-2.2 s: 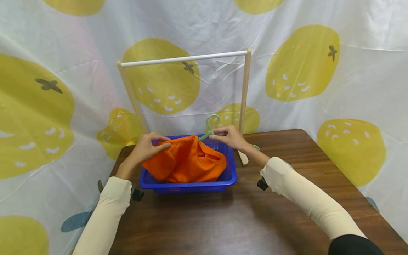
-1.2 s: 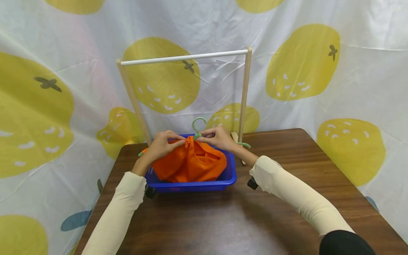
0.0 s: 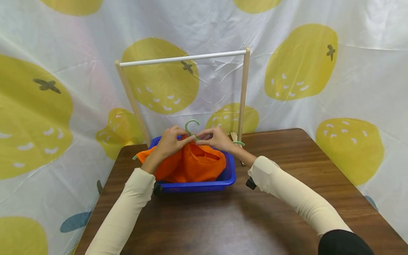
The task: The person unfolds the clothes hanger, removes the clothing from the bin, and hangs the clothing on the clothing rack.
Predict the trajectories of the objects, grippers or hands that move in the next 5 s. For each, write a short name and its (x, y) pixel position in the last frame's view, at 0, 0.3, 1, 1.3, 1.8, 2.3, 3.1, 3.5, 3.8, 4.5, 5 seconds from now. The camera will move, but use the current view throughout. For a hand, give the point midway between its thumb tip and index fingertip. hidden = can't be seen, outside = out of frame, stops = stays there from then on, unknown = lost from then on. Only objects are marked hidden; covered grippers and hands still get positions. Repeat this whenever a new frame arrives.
green clothes hanger: (192, 137) (192, 137) (184, 136) (180, 135) (174, 132) (170, 131) (168, 133) (166, 134) (167, 135) (169, 136) (166, 133)
left hand: (196, 139) (196, 140) (190, 137) (186, 137) (182, 135) (178, 133) (175, 135) stops
right hand: (199, 140) (199, 140) (205, 138) (208, 137) (211, 142) (213, 145) (220, 143) (226, 139) (229, 135) (224, 132) (224, 134)

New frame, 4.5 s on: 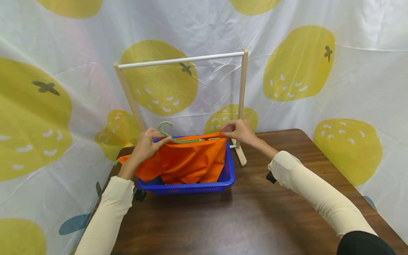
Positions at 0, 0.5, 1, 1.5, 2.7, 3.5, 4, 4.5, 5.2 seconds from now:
green clothes hanger: (168, 137) (165, 134) (165, 133) (171, 134) (175, 135) (179, 135) stops
left hand: (174, 139) (172, 137) (172, 135) (177, 136) (181, 136) (185, 136) stops
right hand: (223, 132) (223, 135) (219, 136) (212, 139) (202, 139) (201, 138) (216, 137) (213, 140) (204, 140)

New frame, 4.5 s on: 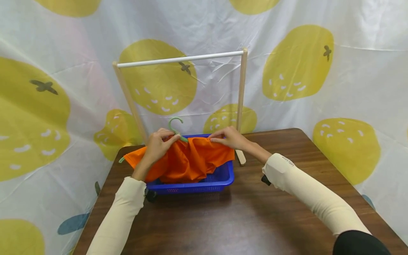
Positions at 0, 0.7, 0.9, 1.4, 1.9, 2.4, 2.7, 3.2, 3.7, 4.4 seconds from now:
left hand: (183, 136) (184, 136) (185, 136) (184, 137) (185, 137) (188, 137) (184, 137) (167, 146) (161, 155) (159, 150)
right hand: (212, 139) (203, 139) (200, 139) (204, 138) (209, 142) (201, 143) (201, 144) (201, 144) (201, 144) (210, 137)

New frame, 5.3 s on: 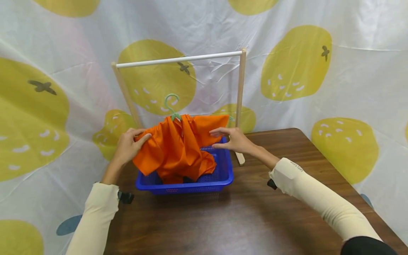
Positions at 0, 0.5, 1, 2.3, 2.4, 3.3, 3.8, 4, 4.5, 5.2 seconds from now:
orange T-shirt: (179, 147) (179, 142) (177, 135) (178, 127) (178, 126) (181, 125) stops
green clothes hanger: (175, 115) (174, 105) (171, 95) (174, 79) (174, 78) (180, 74) (182, 75) (183, 76) (183, 79) (183, 80)
left hand: (156, 133) (155, 124) (153, 115) (154, 99) (154, 98) (160, 93) (162, 93) (163, 94) (164, 98) (148, 103)
right hand: (214, 140) (214, 142) (214, 144) (213, 147) (212, 147) (213, 149) stops

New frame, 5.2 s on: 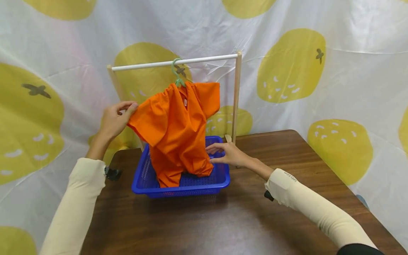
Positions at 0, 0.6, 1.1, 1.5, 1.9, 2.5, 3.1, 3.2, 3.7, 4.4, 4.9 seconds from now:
left hand: (144, 106) (132, 128) (147, 149) (150, 158) stops
right hand: (210, 155) (206, 159) (199, 164) (194, 167) (192, 169) (185, 166) (181, 168) (182, 167) (185, 166) (178, 166) (186, 168)

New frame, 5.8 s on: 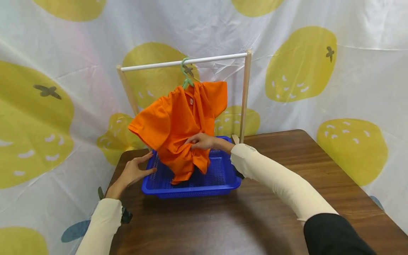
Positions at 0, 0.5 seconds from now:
right hand: (191, 146) (192, 132)

